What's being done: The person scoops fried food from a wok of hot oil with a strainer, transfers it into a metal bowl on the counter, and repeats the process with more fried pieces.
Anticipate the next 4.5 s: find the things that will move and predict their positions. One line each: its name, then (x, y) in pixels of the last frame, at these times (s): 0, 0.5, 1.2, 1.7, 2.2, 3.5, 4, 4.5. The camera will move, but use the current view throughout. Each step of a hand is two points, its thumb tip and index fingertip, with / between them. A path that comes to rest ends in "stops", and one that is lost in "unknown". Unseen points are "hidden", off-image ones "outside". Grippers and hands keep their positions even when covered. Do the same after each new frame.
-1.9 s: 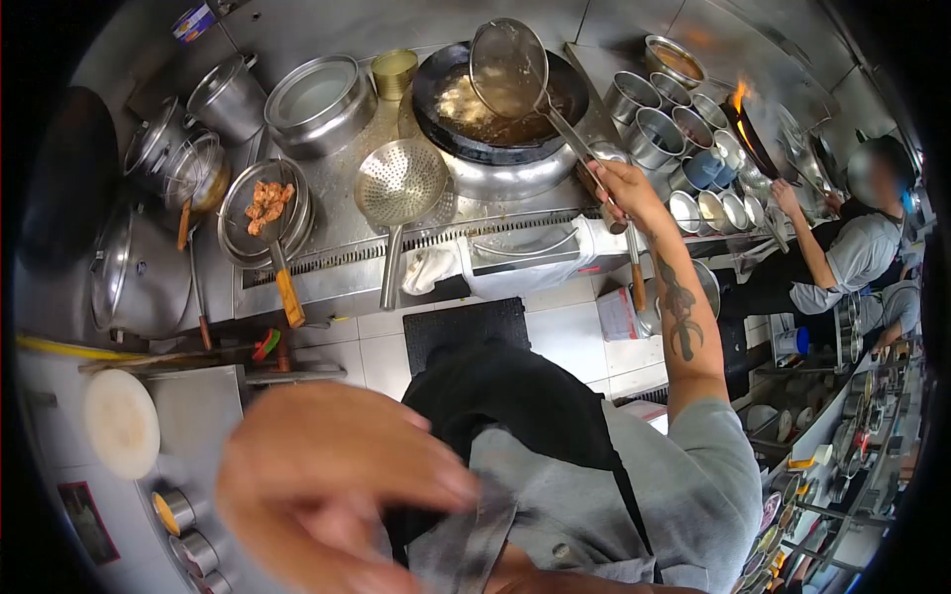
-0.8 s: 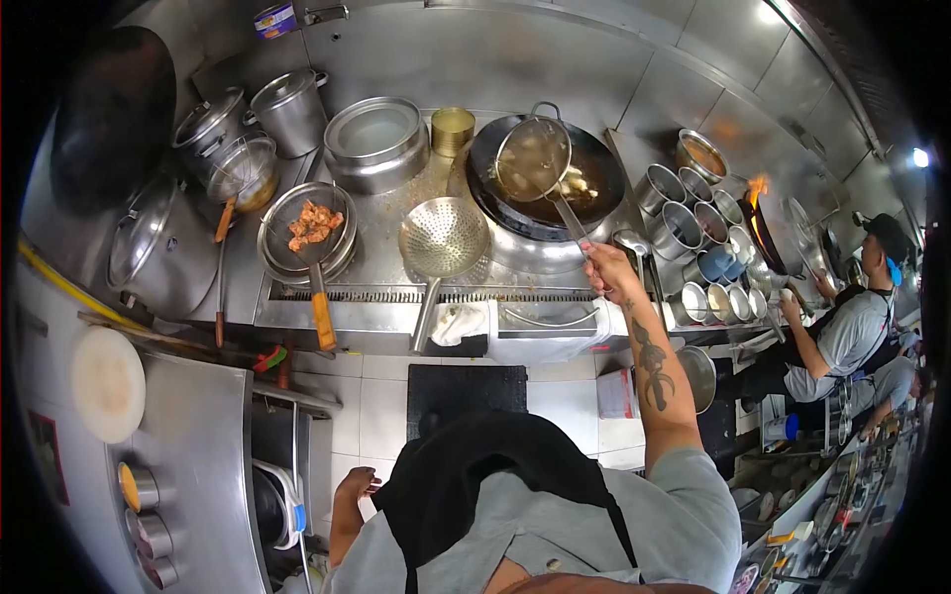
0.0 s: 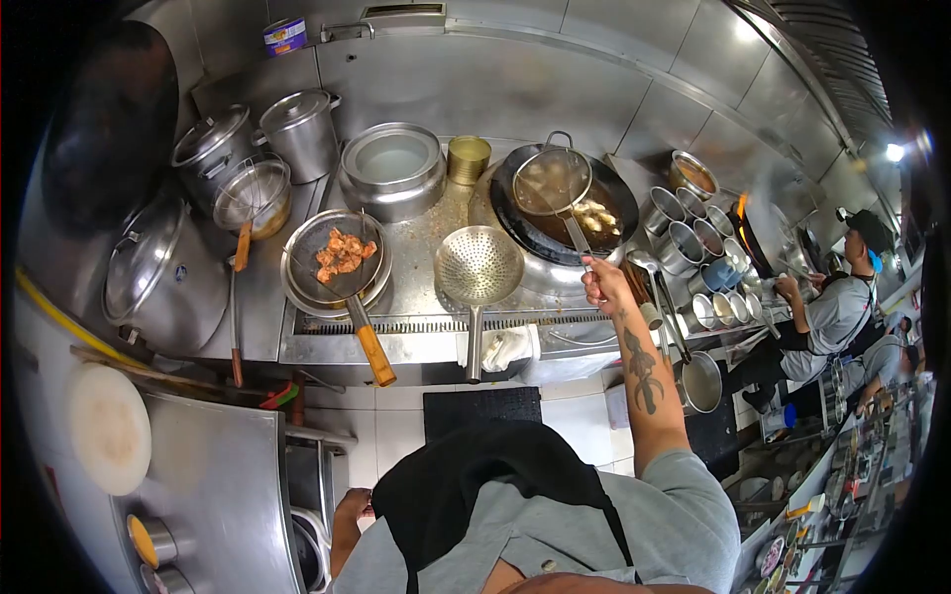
wire mesh skimmer with metal handle: (553, 181) (521, 136) (460, 139) (418, 204) (337, 263) (335, 278) stops
mesh strainer with wooden handle: (334, 258) (334, 258) (334, 258) (313, 246) (315, 248) (320, 244) (323, 223) (367, 236)
batch of golden-brown fried pieces: (343, 254) (343, 254) (343, 254) (321, 243) (316, 256) (320, 249) (326, 227) (394, 254)
left hand: (373, 494)/(378, 496) (370, 500)/(375, 501) (364, 402)/(376, 395) (341, 361)/(344, 359) (332, 349)/(332, 347) (335, 330)/(338, 330) (345, 331)/(349, 331) (392, 357)/(394, 359)
right hand: (593, 262)/(585, 260) (576, 233)/(566, 229) (509, 234)/(505, 230) (484, 325)/(478, 317) (398, 351)/(397, 341) (456, 339)/(444, 354) (532, 388)/(526, 384) (603, 458)/(596, 452)

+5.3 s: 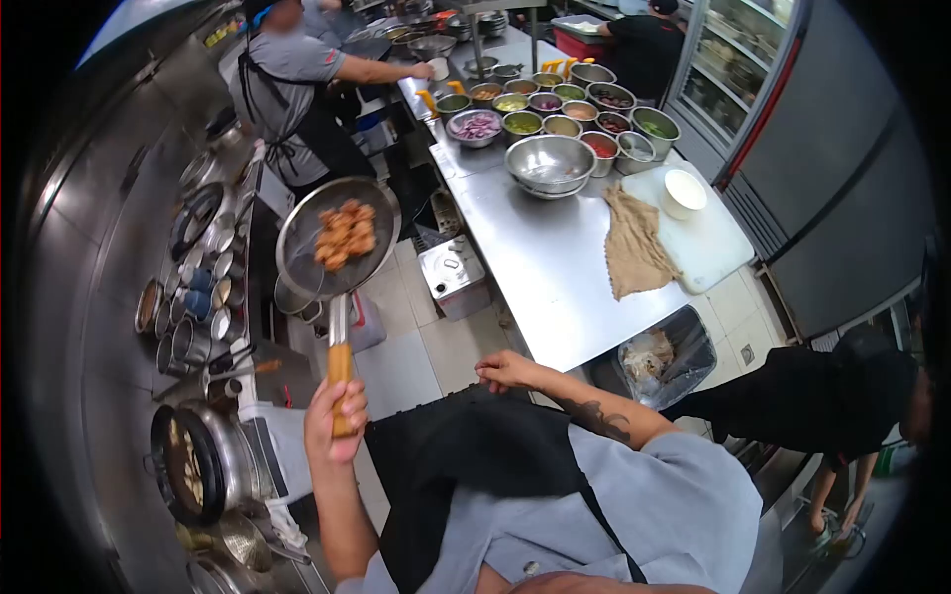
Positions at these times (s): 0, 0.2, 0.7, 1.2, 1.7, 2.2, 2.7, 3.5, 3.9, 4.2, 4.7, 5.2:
mesh strainer with wooden handle: (339, 238) (442, 159) (532, 129) (546, 110) (484, 148) (189, 348) outside outside hidden hidden hidden hidden
batch of golden-brown fried pieces: (345, 233) (445, 161) (521, 138) (556, 171) stops
left hand: (339, 385)/(342, 370) (415, 280)/(420, 269) (511, 224)/(509, 215) (504, 216)/(501, 196) (483, 234)/(488, 234) (255, 422)/(255, 411) outside outside (390, 542)/(395, 540) (367, 524)/(377, 526) (340, 448)/(323, 443) (303, 390)/(281, 387)
right hand: (480, 372)/(476, 372) (511, 375)/(506, 374) (547, 395)/(542, 394) (554, 390)/(551, 392) (538, 386)/(535, 386) (443, 426)/(446, 422) (403, 451)/(402, 440) (421, 448)/(422, 439) (449, 440)/(453, 436) (462, 422)/(463, 417) (483, 392)/(489, 385) (481, 424)/(486, 423)

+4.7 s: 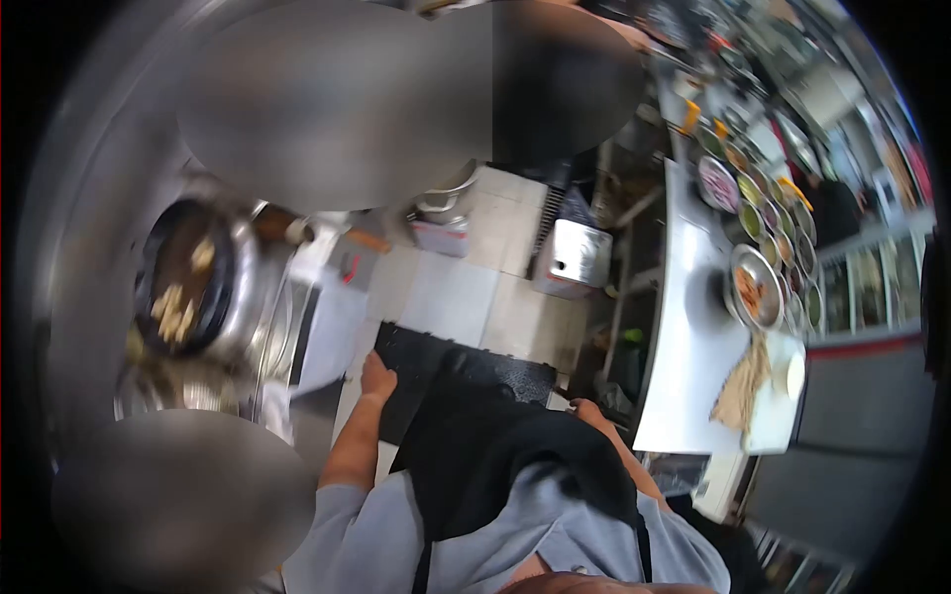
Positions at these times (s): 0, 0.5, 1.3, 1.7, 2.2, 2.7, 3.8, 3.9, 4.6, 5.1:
left hand: (389, 371)/(371, 352) (379, 279)/(354, 259) (406, 302)/(394, 292) (455, 385)/(453, 384) (515, 383)/(509, 382) (582, 353)/(578, 319) (645, 286)/(635, 259) stops
right hand: (567, 411)/(571, 405) (540, 433)/(542, 431) (536, 376)/(536, 374) (567, 368)/(562, 362) (648, 384)/(643, 383) (661, 389)/(653, 377) (608, 318)/(593, 312) (612, 320)/(597, 313) (593, 295)/(584, 297) (597, 315)/(577, 322)

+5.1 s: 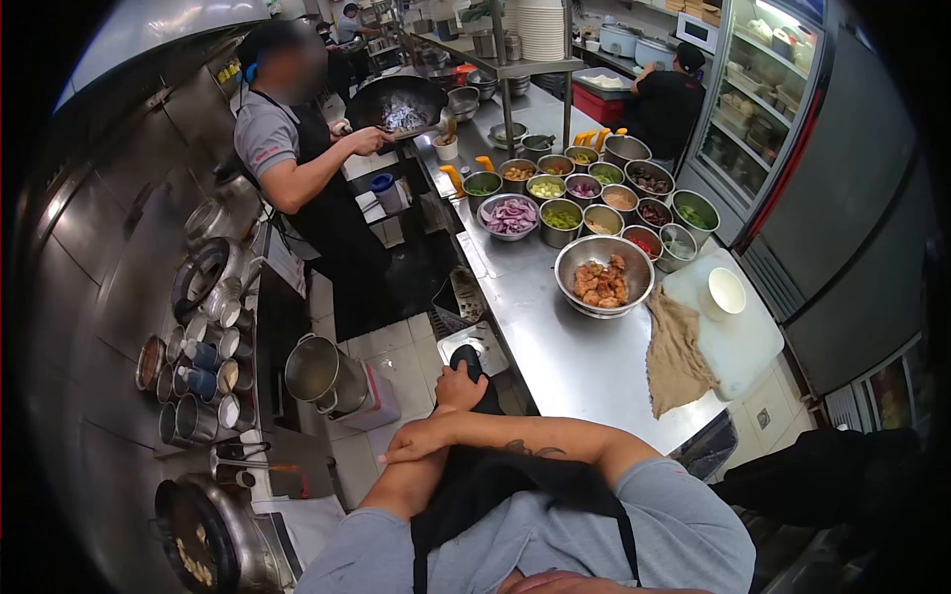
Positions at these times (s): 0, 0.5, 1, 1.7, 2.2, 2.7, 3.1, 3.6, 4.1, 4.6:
right hand: (382, 462)/(399, 465) (402, 449)/(416, 450) (406, 445)/(416, 445) (410, 439)/(421, 439) (411, 435)/(423, 436) (403, 437)/(414, 438) stops

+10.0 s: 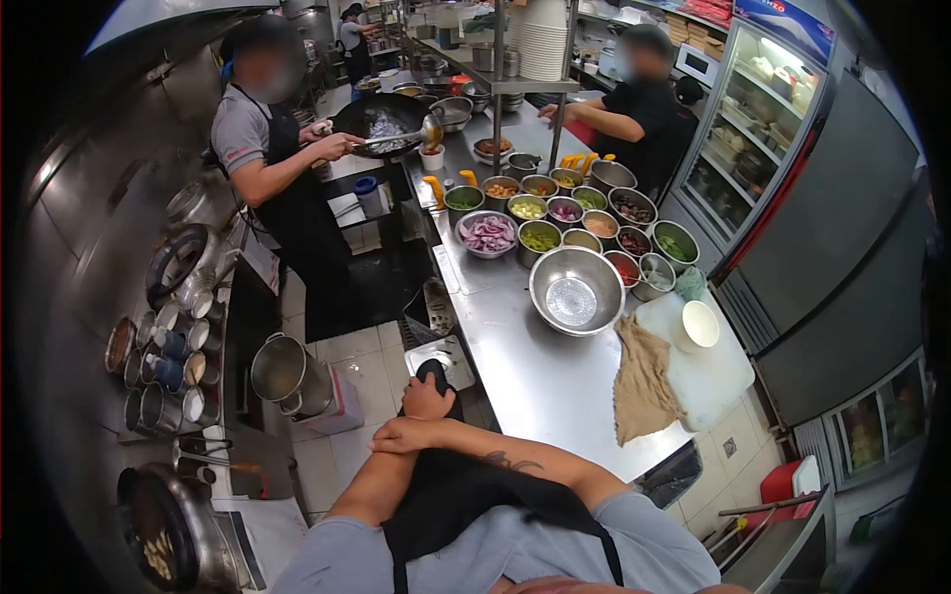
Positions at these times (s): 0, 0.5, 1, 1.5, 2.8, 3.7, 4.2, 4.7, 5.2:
right hand: (373, 447)/(381, 447) (374, 447)/(380, 449) (375, 448)/(383, 451) (372, 447)/(385, 450) (374, 447)/(380, 452) (382, 438)/(392, 437) (364, 457)/(374, 457) (364, 454)/(373, 454) (344, 472)/(355, 471)

